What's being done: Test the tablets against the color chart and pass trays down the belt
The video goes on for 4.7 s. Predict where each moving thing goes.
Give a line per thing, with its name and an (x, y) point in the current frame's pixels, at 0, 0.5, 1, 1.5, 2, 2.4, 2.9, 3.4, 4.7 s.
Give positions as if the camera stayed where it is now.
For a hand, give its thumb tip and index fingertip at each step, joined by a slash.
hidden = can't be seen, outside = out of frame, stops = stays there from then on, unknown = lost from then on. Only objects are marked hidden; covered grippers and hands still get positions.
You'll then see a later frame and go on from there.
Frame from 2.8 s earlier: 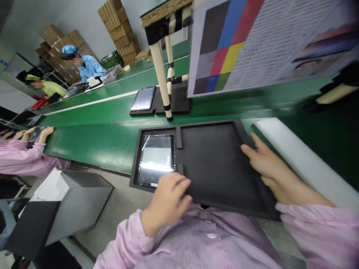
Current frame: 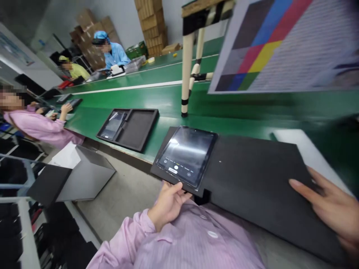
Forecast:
flat black foam board: (238, 179) (236, 165) (256, 172) (243, 172) (208, 161) (202, 162) stops
black tablet with white label: (186, 155) (193, 154) (224, 163) (245, 172) (200, 158) (199, 157) (199, 157) (199, 157) (202, 160)
white foam strip: (314, 161) (314, 161) (314, 161) (314, 161) (343, 196) (283, 174) (282, 172) (293, 163) outside
left hand: (182, 185)/(176, 182) (173, 164)/(169, 150) (208, 203)/(201, 166) (213, 201)/(213, 170) (174, 182)/(176, 159) (188, 189)/(194, 180) (187, 184)/(193, 176) (180, 176)/(183, 163) (187, 155)/(186, 154)
right hand: (284, 173)/(291, 164) (215, 167)/(218, 155) (272, 168)/(262, 159) (323, 184)/(329, 177) (316, 190)/(341, 186) (307, 216)/(290, 196) (312, 219)/(292, 197) (316, 196)/(317, 186) (226, 150)/(217, 149)

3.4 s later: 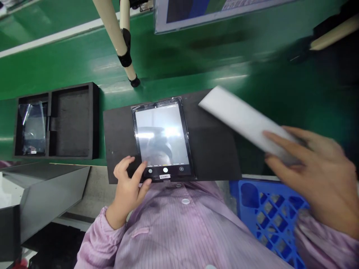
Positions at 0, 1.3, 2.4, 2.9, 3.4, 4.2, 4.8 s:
black tablet with white label: (163, 140) (166, 146) (247, 78) (245, 79) (215, 130) (225, 140) (204, 142)
white foam strip: (266, 133) outside stops
left hand: (147, 176)/(145, 159) (145, 159)/(145, 149) (217, 169)/(144, 157) (238, 194)/(139, 137) (154, 186)/(139, 138) (170, 211)/(155, 153) (157, 184)/(146, 143)
right hand: (267, 147)/(266, 134) (192, 139)/(180, 131) unknown

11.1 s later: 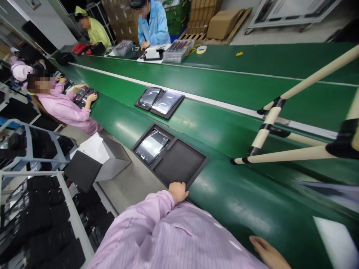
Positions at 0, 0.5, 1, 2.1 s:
black two-compartment foam tray: (169, 157) (185, 170) (214, 191) (224, 195)
tablet in wrinkled plastic film: (153, 146) (164, 158) (188, 175) (192, 183)
left hand: (188, 194)/(183, 188) (215, 218)/(208, 208) (167, 180)/(172, 181) (182, 163)/(187, 157)
right hand: (249, 235)/(248, 238) (218, 199)/(218, 198) (255, 225)/(263, 225) (262, 225)/(271, 225)

